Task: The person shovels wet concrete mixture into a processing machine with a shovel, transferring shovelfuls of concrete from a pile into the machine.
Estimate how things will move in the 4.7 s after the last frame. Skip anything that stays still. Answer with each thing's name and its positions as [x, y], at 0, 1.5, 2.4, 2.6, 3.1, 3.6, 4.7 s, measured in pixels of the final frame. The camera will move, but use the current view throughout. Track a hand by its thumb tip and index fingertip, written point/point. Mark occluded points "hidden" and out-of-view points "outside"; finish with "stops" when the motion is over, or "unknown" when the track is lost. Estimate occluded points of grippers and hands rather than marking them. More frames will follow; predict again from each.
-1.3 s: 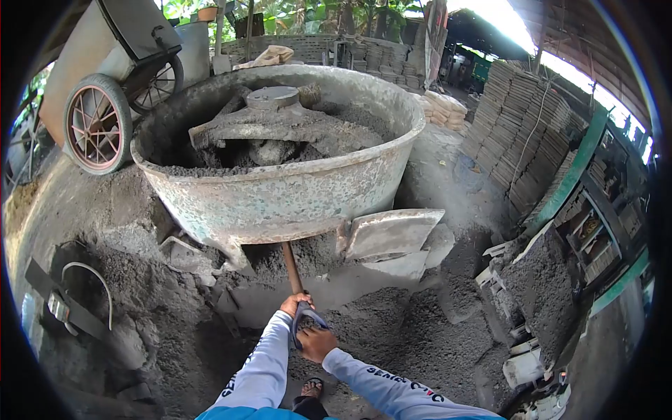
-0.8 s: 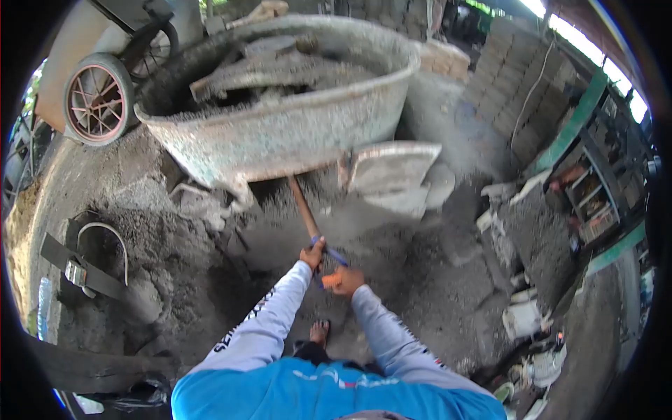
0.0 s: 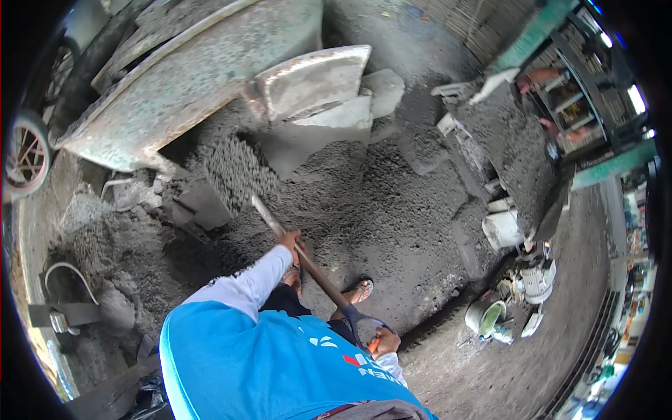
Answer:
shovel with wooden shaft and blue D-grip: [297, 252] [410, 247] [186, 131] [185, 123] [207, 142] [218, 161] [365, 287]
left hand: [297, 230]/[295, 236] [404, 221]/[402, 230] [199, 137]/[220, 131] [201, 138]/[218, 130] [220, 146]/[238, 151] [248, 181]/[255, 199] [370, 280]/[367, 283]
right hand: [378, 330]/[380, 332] [501, 316]/[503, 306] [224, 161]/[237, 160] [205, 151]/[215, 153] [243, 188]/[243, 179] [268, 204]/[281, 202] [421, 377]/[422, 378]

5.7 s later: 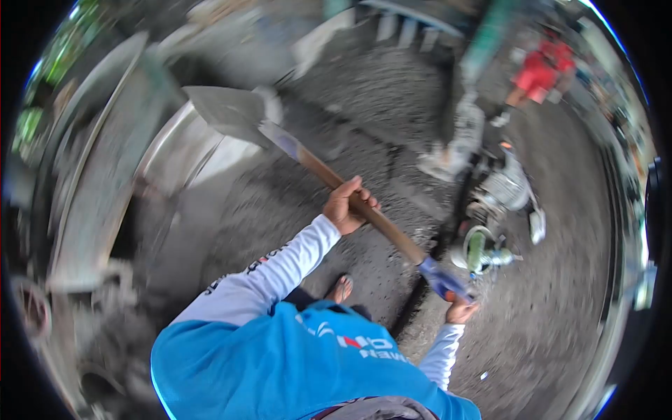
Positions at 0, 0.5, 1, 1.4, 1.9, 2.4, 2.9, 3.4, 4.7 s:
shovel with wooden shaft and blue D-grip: [339, 187] [161, 267] [180, 291] [225, 303] [204, 359] [249, 369] [236, 356] [235, 331] [271, 375]
left hand: [358, 178]/[357, 187] [175, 240]/[181, 244] [186, 264]/[191, 263] [248, 288]/[251, 289] [212, 397]/[220, 392] outside [258, 409]/[263, 404] [263, 412]/[270, 409] outside
right hand: [464, 292]/[464, 286] [186, 260]/[169, 255] [187, 302]/[184, 298] [276, 328]/[269, 322] [192, 333]/[195, 333] [256, 368]/[260, 369] [239, 352]/[240, 351] [236, 339]/[239, 337] [269, 374]/[271, 375]

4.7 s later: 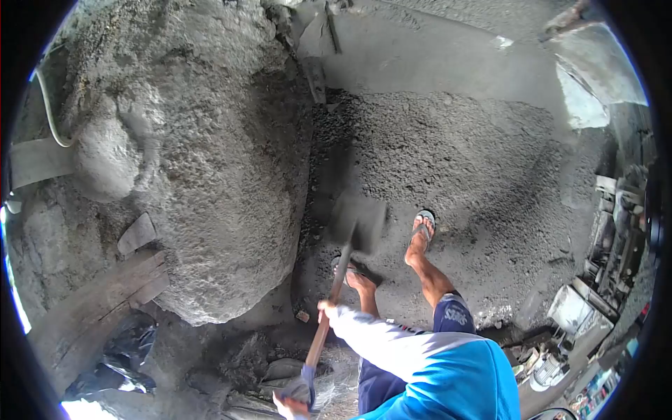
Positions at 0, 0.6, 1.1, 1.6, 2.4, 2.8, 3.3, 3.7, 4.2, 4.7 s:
shovel with wooden shaft and blue D-grip: [333, 297] [415, 266] hidden hidden [348, 317] [404, 265] [596, 281] hidden hidden [483, 320]
left hand: [274, 388]/[285, 379] [301, 347]/[316, 362] unknown
right hand: [331, 291]/[330, 294] [402, 258]/[402, 259] unknown

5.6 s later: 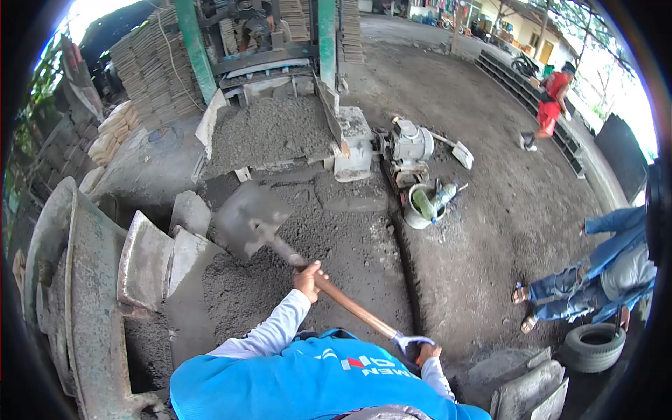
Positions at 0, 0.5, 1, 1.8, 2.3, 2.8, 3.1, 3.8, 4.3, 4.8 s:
shovel with wooden shaft and blue D-grip: [315, 278] [325, 212] [316, 216] [297, 179] [283, 123] [346, 204] [360, 236] [305, 133] [342, 133] [266, 90]
left hand: [319, 263]/[315, 266] [322, 187]/[320, 197] [301, 191]/[316, 204] [276, 154]/[295, 162] [280, 107]/[284, 116] [349, 179]/[346, 184] [372, 218]/[368, 221] [306, 112]/[302, 117] [328, 121]/[348, 129] [259, 117]/[286, 105]
right hand: [422, 344]/[420, 343] [422, 316]/[419, 317] [403, 329]/[400, 331] [373, 274]/[371, 279] [361, 190]/[356, 195] [426, 325]/[423, 327] [449, 352]/[447, 355] [344, 200]/[345, 205] [559, 162]/[564, 162] outside

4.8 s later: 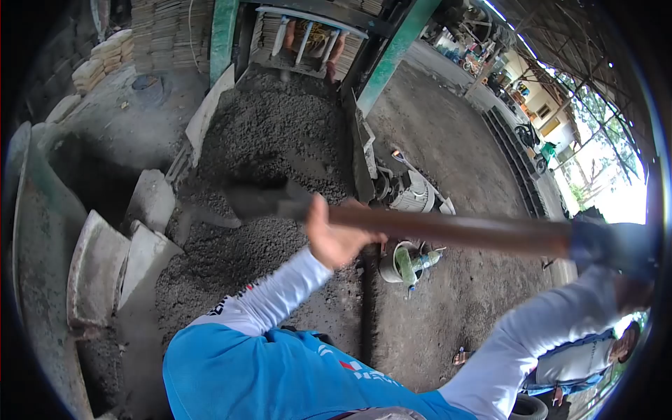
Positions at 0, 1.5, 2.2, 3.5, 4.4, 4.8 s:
shovel with wooden shaft and blue D-grip: [383, 222] [277, 393] [145, 413] [270, 403] [299, 399] [254, 388]
left hand: [312, 195]/[367, 205] [239, 388]/[248, 389] [137, 370]/[143, 369] [278, 402]/[280, 399] outside outside

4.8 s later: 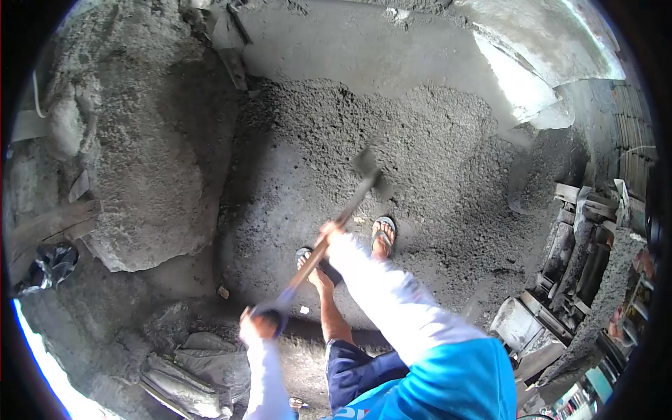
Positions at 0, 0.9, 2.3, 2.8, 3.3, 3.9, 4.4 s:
shovel with wooden shaft and blue D-grip: [334, 233] [507, 280] [337, 254] [502, 395] [309, 318] [374, 273] [528, 345]
left hand: [244, 312]/[254, 318] [259, 344]/[286, 354] [256, 332]/[268, 342] [287, 397]/[311, 392] [231, 395]/[240, 397] [283, 339]/[294, 351] [303, 352]/[320, 358]
right hand: [324, 225]/[323, 229] [503, 295]/[503, 293] [328, 243]/[331, 246] [541, 357]/[532, 363] [287, 325]/[290, 325] [362, 267]/[362, 268] [524, 368]/[521, 366]

